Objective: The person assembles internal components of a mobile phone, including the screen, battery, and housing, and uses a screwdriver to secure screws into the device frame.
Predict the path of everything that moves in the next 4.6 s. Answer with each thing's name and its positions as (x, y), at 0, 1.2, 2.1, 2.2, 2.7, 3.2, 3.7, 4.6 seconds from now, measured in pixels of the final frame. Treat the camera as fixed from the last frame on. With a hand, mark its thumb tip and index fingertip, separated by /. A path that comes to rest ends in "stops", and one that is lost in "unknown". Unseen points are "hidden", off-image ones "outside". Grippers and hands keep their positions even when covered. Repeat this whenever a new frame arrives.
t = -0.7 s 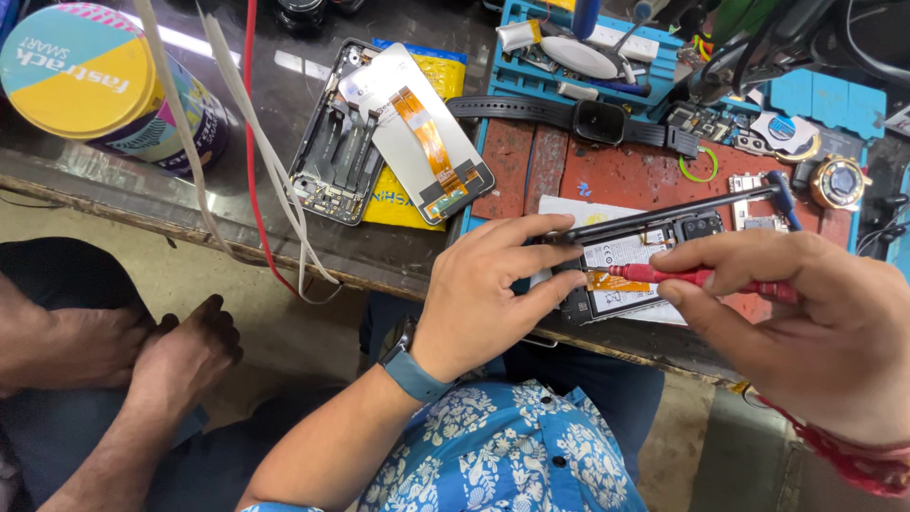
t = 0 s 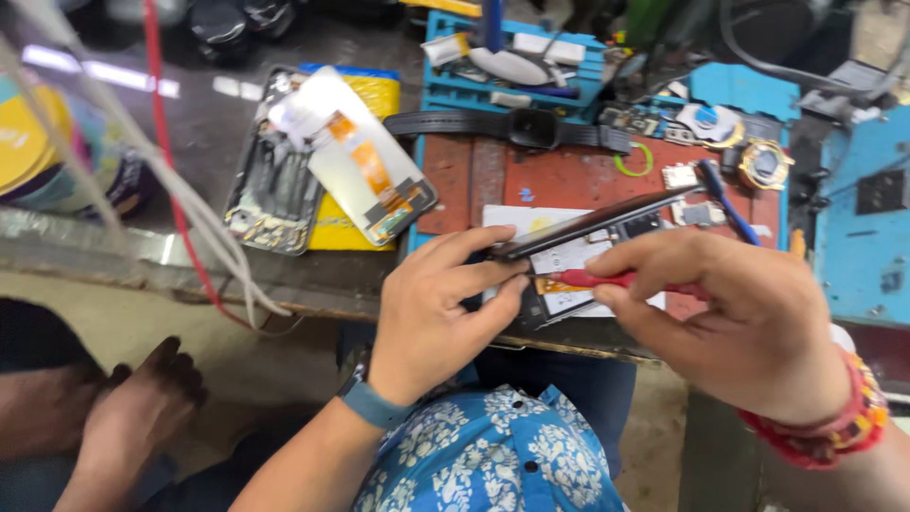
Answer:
red precision screwdriver: (637, 283) (615, 280) (616, 263) (612, 265) (604, 268) (581, 271) (573, 270) (685, 222)
black phone back cover: (600, 222) (594, 221) (585, 185) (579, 182) (582, 183) (588, 188) (590, 191) (579, 243)
left hand: (516, 286)/(519, 267) (515, 287)/(518, 268) (507, 282)/(510, 228) (506, 281)/(509, 228) (508, 282)/(510, 228) (507, 282)/(512, 235) (508, 283)/(513, 238) (506, 299)/(506, 293)
right hand: (609, 296)/(640, 289) (595, 296)/(623, 287) (596, 279)/(607, 264) (594, 281)/(608, 267) (590, 285)/(606, 277) (570, 302)/(568, 265) (559, 303)/(572, 270) (646, 238)/(670, 209)

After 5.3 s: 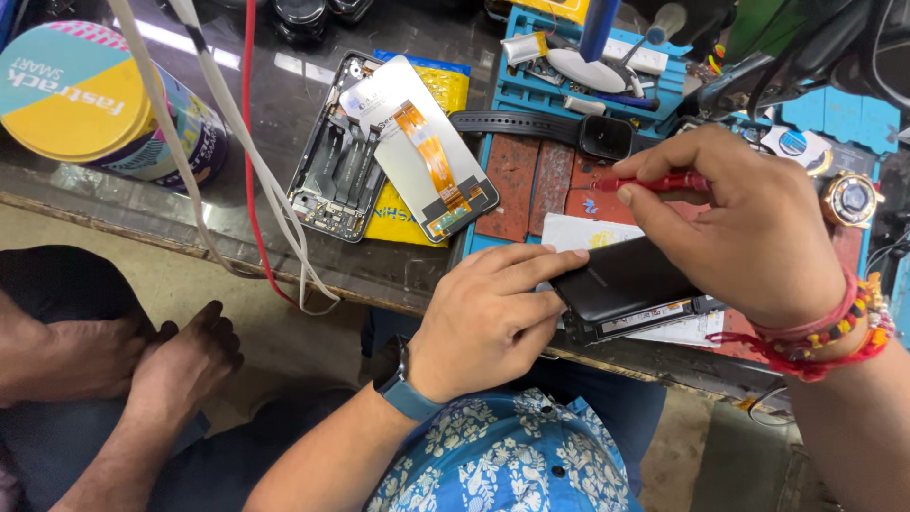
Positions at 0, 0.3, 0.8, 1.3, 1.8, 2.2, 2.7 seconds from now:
red precision screwdriver: (657, 183) (659, 186) (772, 253) (691, 302) (684, 308) (666, 308) (666, 310)
black phone back cover: (633, 276) (633, 275) (666, 234) (665, 224) stops
open phone body with battery: (640, 310) (640, 310) (647, 292) stops
left hand: (554, 317)/(549, 314) (553, 317)/(548, 312) (562, 298)/(570, 269) (572, 302)/(572, 270) (566, 296)/(571, 275) (568, 302)/(565, 284) (567, 306)/(563, 284)
right hand: (631, 191)/(644, 175) (628, 190)/(646, 186) (743, 265)/(787, 262) (674, 308)/(703, 294) (665, 320)/(690, 304) (645, 323)/(667, 319) (649, 329)/(671, 323)

